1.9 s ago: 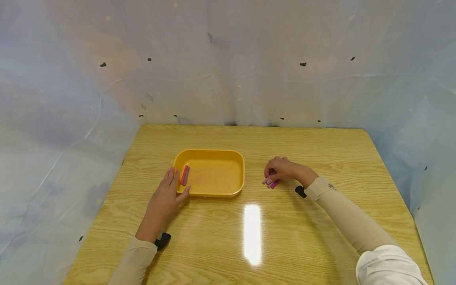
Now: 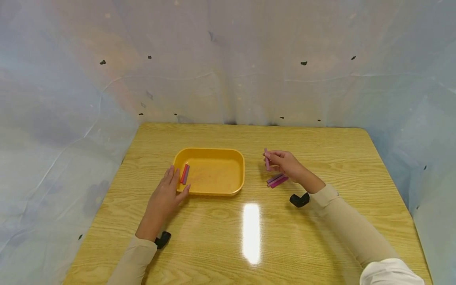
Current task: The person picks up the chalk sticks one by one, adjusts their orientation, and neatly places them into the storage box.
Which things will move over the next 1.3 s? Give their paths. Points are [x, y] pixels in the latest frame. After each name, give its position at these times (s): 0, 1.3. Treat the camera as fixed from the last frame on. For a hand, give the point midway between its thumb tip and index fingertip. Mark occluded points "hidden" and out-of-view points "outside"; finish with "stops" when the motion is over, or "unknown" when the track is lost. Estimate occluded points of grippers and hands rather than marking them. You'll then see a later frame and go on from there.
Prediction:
light pink chalk stick: [266, 159] [254, 160]
right hand: [263, 156] [250, 156]

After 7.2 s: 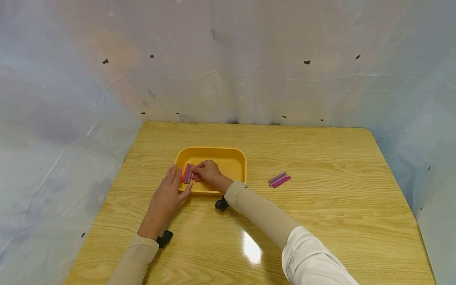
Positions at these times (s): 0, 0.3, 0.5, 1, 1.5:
right hand: [189, 171] [188, 169] [187, 168] [186, 168] [188, 159]

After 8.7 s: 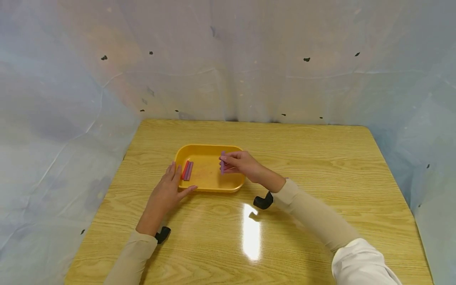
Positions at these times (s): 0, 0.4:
purple chalk stick: [222, 163] [211, 166]
right hand: [218, 160] [207, 162]

